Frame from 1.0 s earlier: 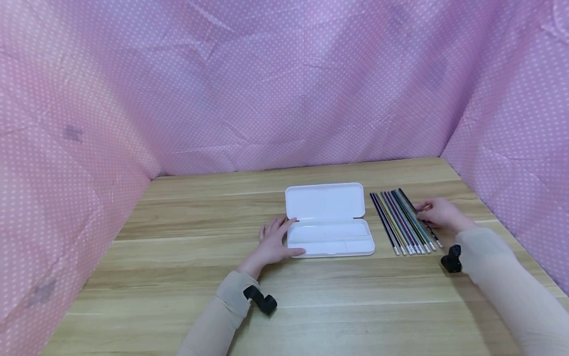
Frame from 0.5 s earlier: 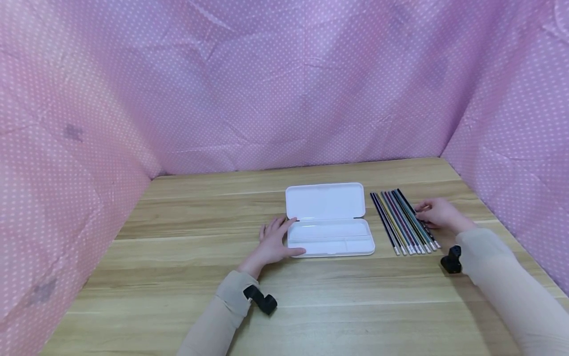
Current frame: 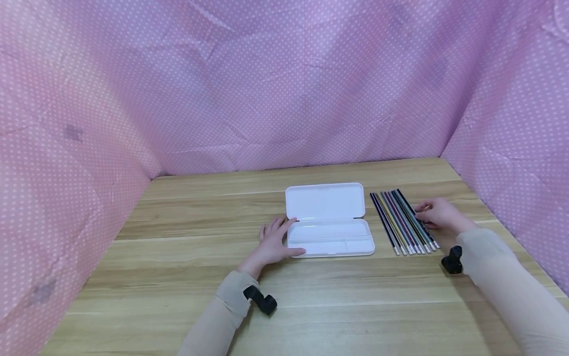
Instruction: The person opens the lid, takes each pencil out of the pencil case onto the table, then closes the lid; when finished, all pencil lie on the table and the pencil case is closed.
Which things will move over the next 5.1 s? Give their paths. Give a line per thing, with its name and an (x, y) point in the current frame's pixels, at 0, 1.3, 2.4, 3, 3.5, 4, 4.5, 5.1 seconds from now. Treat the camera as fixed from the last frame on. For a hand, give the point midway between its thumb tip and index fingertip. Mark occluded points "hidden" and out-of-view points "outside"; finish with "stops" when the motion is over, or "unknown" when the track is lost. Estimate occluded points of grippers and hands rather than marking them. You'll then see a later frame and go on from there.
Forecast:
yellow pencil: hidden hidden (329, 241) (329, 240) (330, 237) (330, 235) (330, 224) (340, 221)
right hand: (418, 216) (363, 219) (321, 239) (320, 241) (322, 243) (322, 238) (322, 225) (334, 219)

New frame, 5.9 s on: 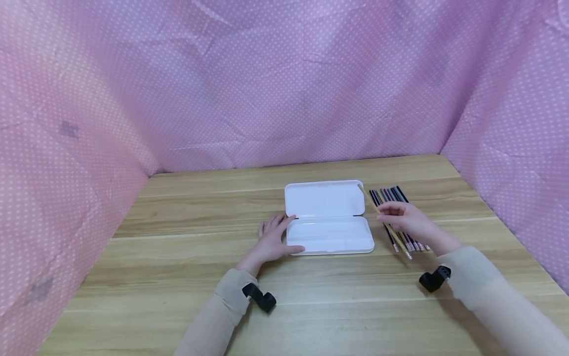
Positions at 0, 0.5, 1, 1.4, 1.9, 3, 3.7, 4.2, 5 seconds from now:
yellow pencil: (385, 222) (410, 216) (419, 206) (425, 207) (425, 209) (426, 213) (424, 215) stops
right hand: (377, 217) (398, 205) (411, 199) (418, 201) (419, 204) (422, 210) (420, 209) (419, 208) (405, 198)

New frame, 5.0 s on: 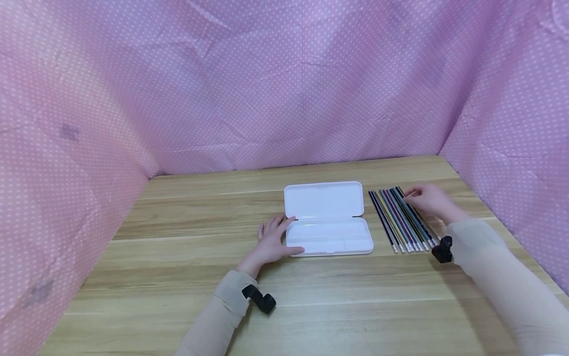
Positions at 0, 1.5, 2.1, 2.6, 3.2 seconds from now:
white pencil case: (327, 221) (327, 221) (327, 228) (327, 236) (327, 236)
right hand: (404, 198) (328, 189) (331, 213) (335, 251) (336, 262)

